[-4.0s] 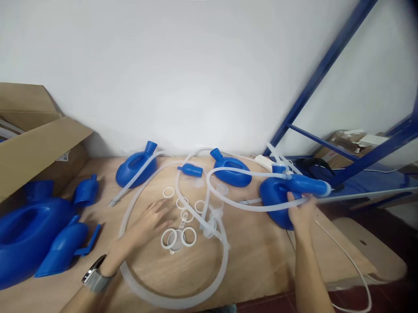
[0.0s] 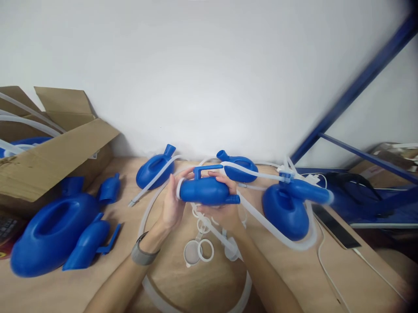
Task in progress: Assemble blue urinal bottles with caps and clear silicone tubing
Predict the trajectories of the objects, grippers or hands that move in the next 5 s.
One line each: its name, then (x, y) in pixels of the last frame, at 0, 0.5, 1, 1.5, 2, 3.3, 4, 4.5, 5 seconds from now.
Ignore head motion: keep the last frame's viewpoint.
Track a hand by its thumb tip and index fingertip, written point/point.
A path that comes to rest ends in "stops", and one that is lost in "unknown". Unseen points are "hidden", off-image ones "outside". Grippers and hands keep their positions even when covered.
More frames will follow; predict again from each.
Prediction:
blue receiver cup with handle: (206, 190) (196, 192) (193, 205) (197, 202) (168, 222) (162, 225) stops
blue urinal bottle: (155, 170) (155, 170) (155, 170) (155, 170) (155, 170) (159, 170) (170, 222) (169, 222) (174, 232)
small white ring: (180, 190) (171, 190) (173, 187) (165, 195) (158, 202) hidden hidden hidden hidden
large white ring: (206, 250) (206, 250) (206, 250) (206, 250) (206, 250) (232, 233) (224, 193) (224, 210) (233, 215)
right hand: (195, 208)/(214, 180) (209, 205)/(204, 182) (196, 221)/(182, 209) (191, 215)/(194, 189) (190, 237)/(188, 217) (233, 223)/(225, 222) (219, 198)/(211, 176) (200, 242)/(205, 190) (216, 240)/(211, 197)

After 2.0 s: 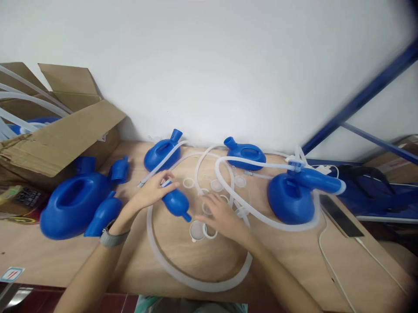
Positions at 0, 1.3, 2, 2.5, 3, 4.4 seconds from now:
blue urinal bottle: (163, 154) (166, 155) (180, 201) (182, 202) (186, 212) (191, 216)
large white ring: (210, 230) (238, 216) (233, 177) (233, 193) (242, 198) (252, 209)
left hand: (180, 182)/(176, 178) (166, 147)/(162, 141) (172, 192)/(184, 173) (175, 208)/(190, 187) (173, 214)/(189, 192) (180, 230)/(197, 220)
right hand: (196, 217)/(194, 199) (239, 206)/(231, 205) (228, 181)/(220, 160) (207, 220)/(214, 173) (224, 219)/(219, 180) (246, 178)/(216, 179)

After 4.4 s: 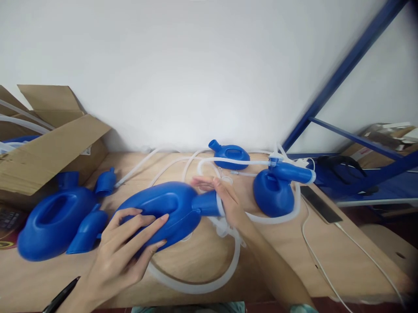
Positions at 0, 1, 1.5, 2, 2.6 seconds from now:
blue urinal bottle: (163, 216) (136, 189) (162, 163) (160, 166) (140, 171)
clear silicone tube with cap: (194, 288) (194, 288) (194, 288) (194, 288) (161, 253)
large white ring: (219, 203) (177, 156) (191, 158) (183, 162) (158, 144)
round translucent lid: (181, 231) (181, 231) (183, 228) (193, 221) (196, 221)
left hand: (157, 231)/(168, 218) (129, 186)/(134, 171) (160, 159)/(164, 151) (151, 159)/(157, 153) (129, 162)/(132, 155)
right hand: (213, 176)/(190, 179) (187, 199)/(183, 186) (183, 238)/(180, 223) (193, 232)/(187, 216) (176, 265)/(165, 246)

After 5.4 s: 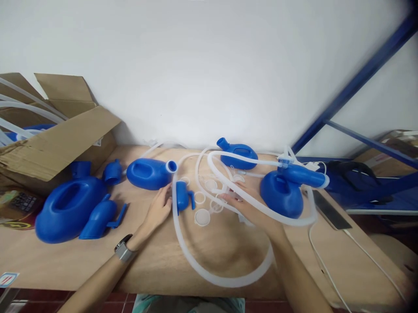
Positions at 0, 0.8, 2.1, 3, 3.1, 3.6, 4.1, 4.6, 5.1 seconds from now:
clear silicone tube with cap: hidden (189, 239) (182, 234) (183, 221) (183, 219) (182, 222) (182, 224) stops
left hand: (170, 196)/(173, 183) (162, 163)/(160, 165) (164, 161)/(161, 164) (164, 162)/(163, 164) (164, 162)/(163, 164) (161, 160)/(163, 163) (161, 163)/(165, 165) (164, 165)/(166, 166) (164, 165)/(166, 167)

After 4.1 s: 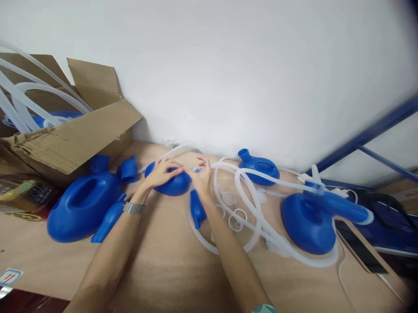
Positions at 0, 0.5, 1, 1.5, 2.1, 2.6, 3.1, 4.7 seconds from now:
blue receiver cup with handle: (197, 209) (197, 209) (197, 209) (197, 209) (197, 209) (197, 209) (197, 209) (220, 221)
blue urinal bottle: (168, 177) (168, 178) (168, 177) (167, 177) (168, 179) (169, 175) (168, 173) (179, 176)
clear silicone tube with cap: (214, 250) (214, 249) (215, 252) (214, 256) (219, 268) (218, 273) (214, 268) (221, 281)
left hand: (181, 168)/(183, 170) (183, 170)/(185, 171) (183, 171)/(185, 173) (182, 171)/(184, 173) (185, 173)/(185, 171) (184, 168)/(184, 171) (181, 189)/(183, 183) (224, 240)/(197, 194)
right hand: (186, 166)/(197, 159) (189, 168)/(198, 157) (189, 168)/(200, 159) (189, 169)/(195, 159) (188, 185)/(200, 164) (273, 250)/(268, 240) (278, 244)/(271, 233) (241, 235)/(230, 234)

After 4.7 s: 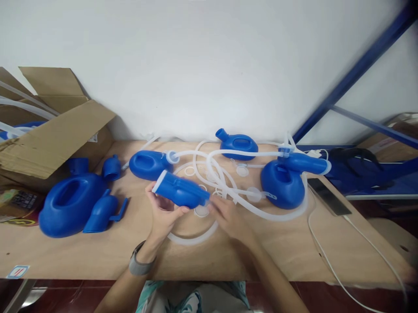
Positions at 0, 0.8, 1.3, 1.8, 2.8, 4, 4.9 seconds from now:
blue receiver cup with handle: (181, 191) (190, 195) (201, 193) (204, 185) (183, 154) (187, 161) (237, 215)
clear silicone tube with cap: (193, 240) (193, 241) (190, 230) (198, 233) (193, 231) (191, 232) (193, 239)
small white ring: (159, 181) (158, 200) (168, 200) (172, 192) (152, 144) (160, 151) (215, 210)
left hand: (186, 206)/(166, 174) (178, 205)/(182, 180) (187, 201)/(183, 209) (196, 199)/(195, 170) (180, 168)/(155, 140) (181, 173)/(173, 131) (200, 196)/(206, 185)
right hand: (210, 202)/(203, 204) (223, 170)/(234, 192) (227, 158)/(235, 179) (222, 158)/(232, 179) (206, 175)/(203, 165) (206, 178)/(205, 151) (241, 219)/(233, 202)

